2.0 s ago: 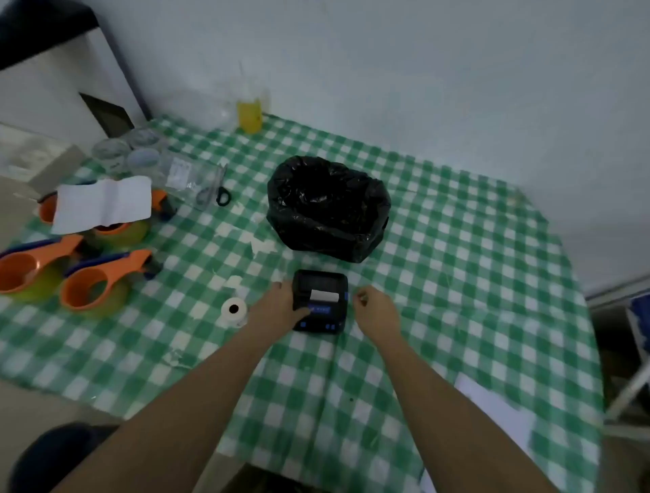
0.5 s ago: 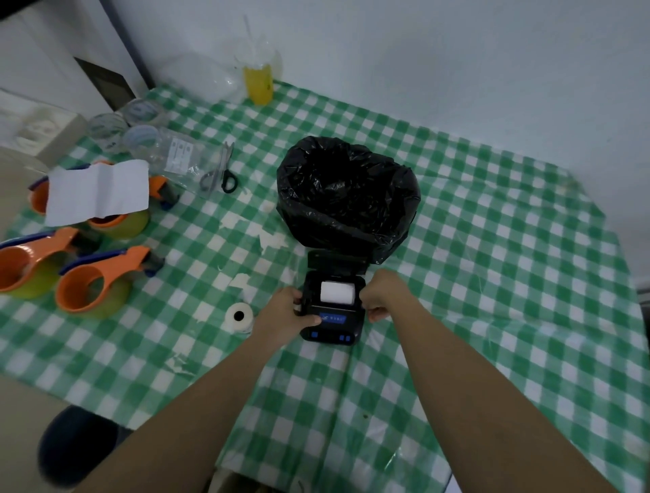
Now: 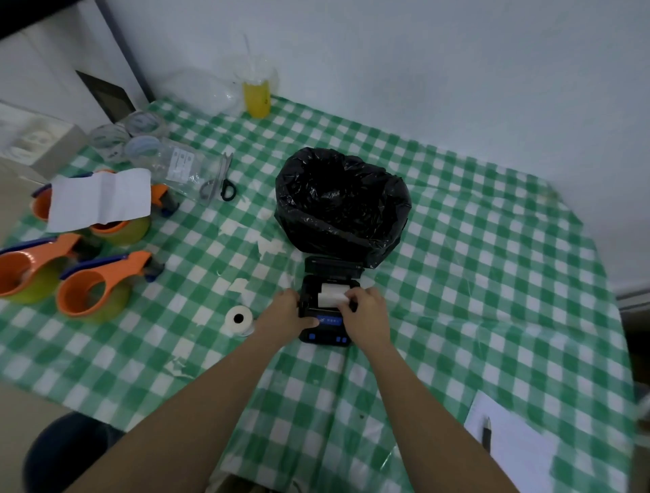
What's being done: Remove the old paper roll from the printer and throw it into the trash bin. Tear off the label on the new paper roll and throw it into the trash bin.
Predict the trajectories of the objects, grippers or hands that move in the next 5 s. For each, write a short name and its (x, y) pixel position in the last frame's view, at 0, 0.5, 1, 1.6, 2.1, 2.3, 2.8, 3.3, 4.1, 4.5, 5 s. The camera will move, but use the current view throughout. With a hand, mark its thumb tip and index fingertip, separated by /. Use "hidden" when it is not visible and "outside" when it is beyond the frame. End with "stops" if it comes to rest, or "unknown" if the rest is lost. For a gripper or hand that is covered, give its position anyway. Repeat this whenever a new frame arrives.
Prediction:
nearly used-up white paper roll: (333, 295) (348, 200) stops
full white paper roll: (239, 320) hidden hidden (289, 286) (333, 277) (338, 280) (336, 280) (334, 279) (338, 273) (341, 271) (342, 269)
small red-bordered sticker label: hidden hidden hidden (291, 287) (336, 263) (342, 266) (345, 263) (342, 261) (347, 255) (350, 253) (355, 251)
left hand: (317, 321)/(299, 305) (294, 241)/(294, 228) (261, 325)/(247, 282) (291, 289)/(286, 269) (328, 245)/(329, 265) (334, 241)/(334, 272) (341, 240)/(331, 268) (339, 238)/(326, 265) (344, 231)/(340, 256) (346, 228)/(347, 259) (345, 226)/(333, 257)
right hand: (339, 302)/(345, 297) (362, 191)/(363, 192) (304, 245)/(299, 235) (305, 278)/(294, 271) (347, 259)/(337, 259) (352, 261)/(346, 260) (352, 270)/(347, 270) (351, 265)/(343, 268) (355, 261)/(348, 263) (360, 252)/(353, 255) (363, 247)/(355, 251)

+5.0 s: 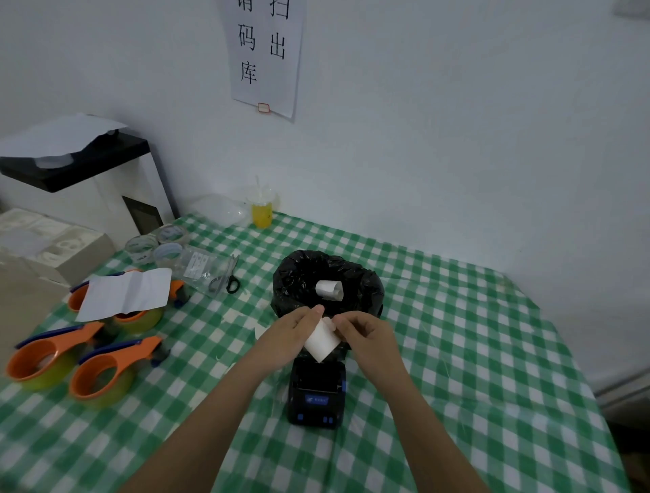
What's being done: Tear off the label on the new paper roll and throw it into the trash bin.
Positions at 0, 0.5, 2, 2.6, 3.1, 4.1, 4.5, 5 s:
full white paper roll: (322, 341) (322, 338) (329, 314) (328, 311) (332, 314) (322, 321) (302, 310) (305, 303)
small red-bordered sticker label: (329, 323) (329, 321) (331, 301) (330, 301) (333, 305) (336, 307) (337, 283) (338, 297)
left hand: (322, 305)/(316, 331) (320, 310)/(320, 328) (316, 292)/(337, 293) (323, 284)/(333, 302) (327, 285)/(337, 305) (317, 294)/(319, 311) (293, 289)/(298, 302) (299, 284)/(300, 299)
right hand: (335, 320)/(329, 323) (337, 313)/(328, 317) (341, 304)/(331, 300) (338, 304)/(332, 293) (343, 293)/(337, 289) (345, 302)/(341, 306) (340, 280)/(339, 281) (346, 287)/(340, 289)

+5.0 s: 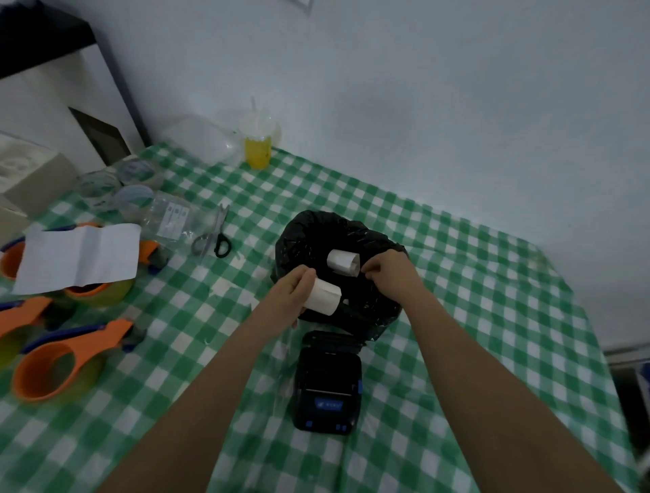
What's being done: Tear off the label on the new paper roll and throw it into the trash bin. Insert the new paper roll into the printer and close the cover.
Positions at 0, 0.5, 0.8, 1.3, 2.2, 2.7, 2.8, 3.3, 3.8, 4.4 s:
full white paper roll: (322, 297) (333, 320) (340, 352) (332, 361) (351, 355) (343, 374) (338, 372) (331, 372) (329, 371) (331, 377)
small red-bordered sticker label: (359, 281) (358, 292) (357, 299) stops
left hand: (315, 272)/(315, 290) (325, 291)/(330, 310) (331, 311)/(335, 331) (331, 342)/(332, 337) (356, 346)/(351, 340) (316, 336)/(302, 346) (309, 338)/(305, 325) (317, 338)/(319, 327) (317, 337)/(319, 326) (313, 362)/(319, 343)
right hand: (371, 270)/(362, 271) (332, 332)/(334, 303) (339, 364)/(342, 338) (329, 395)/(346, 356) (356, 400)/(359, 332) (345, 392)/(351, 358) (340, 388)/(345, 356) (335, 382)/(334, 355) (338, 383)/(339, 380) (342, 397)/(342, 395)

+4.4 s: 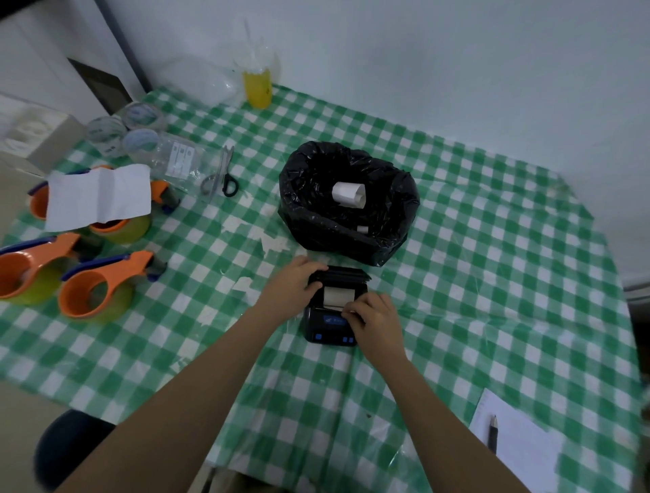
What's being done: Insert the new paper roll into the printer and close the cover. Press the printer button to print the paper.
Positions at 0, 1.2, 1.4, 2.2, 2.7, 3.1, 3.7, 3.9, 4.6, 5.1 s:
left hand: (319, 282)/(325, 266) (347, 275)/(343, 264) (346, 276)/(343, 264) (306, 295)/(308, 276) (314, 335)/(309, 303) (319, 335)/(314, 303) stops
right hand: (348, 313)/(348, 312) (348, 308)/(346, 311) (347, 313)/(346, 311) (352, 307)/(352, 307) (366, 330)/(365, 315) (371, 337)/(369, 320) (371, 339)/(368, 322) (372, 338)/(369, 323) (376, 342)/(374, 326) (376, 344)/(372, 327)

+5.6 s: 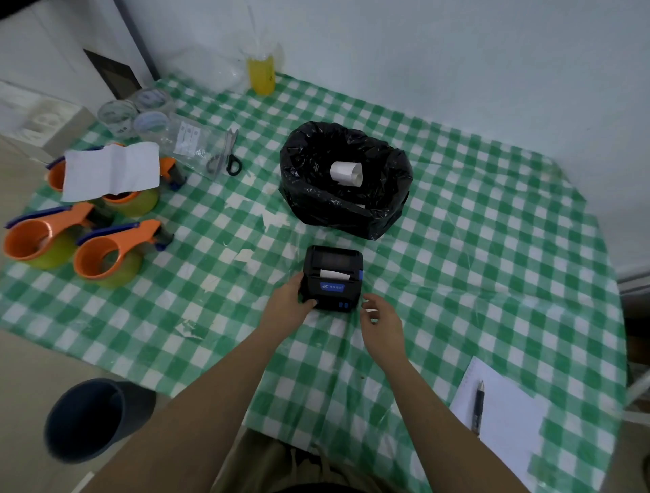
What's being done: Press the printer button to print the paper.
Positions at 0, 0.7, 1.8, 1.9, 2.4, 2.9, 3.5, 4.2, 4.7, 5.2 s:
left hand: (314, 302)/(312, 273) (294, 310)/(299, 293) (291, 304)/(295, 286) (291, 304)/(295, 286) (294, 301)/(300, 293) (292, 293)/(295, 288) (284, 295)/(284, 291) (286, 302)/(287, 297) (288, 298)/(288, 294) (287, 291)/(288, 285)
right hand: (366, 311)/(364, 296) (364, 319)/(361, 303) (348, 303)/(354, 287) (348, 303)/(355, 288) (350, 310)/(353, 291) (366, 307)/(367, 292) (371, 312)/(372, 298) (378, 318)/(379, 302) (375, 313)/(375, 298) (375, 307)/(374, 293)

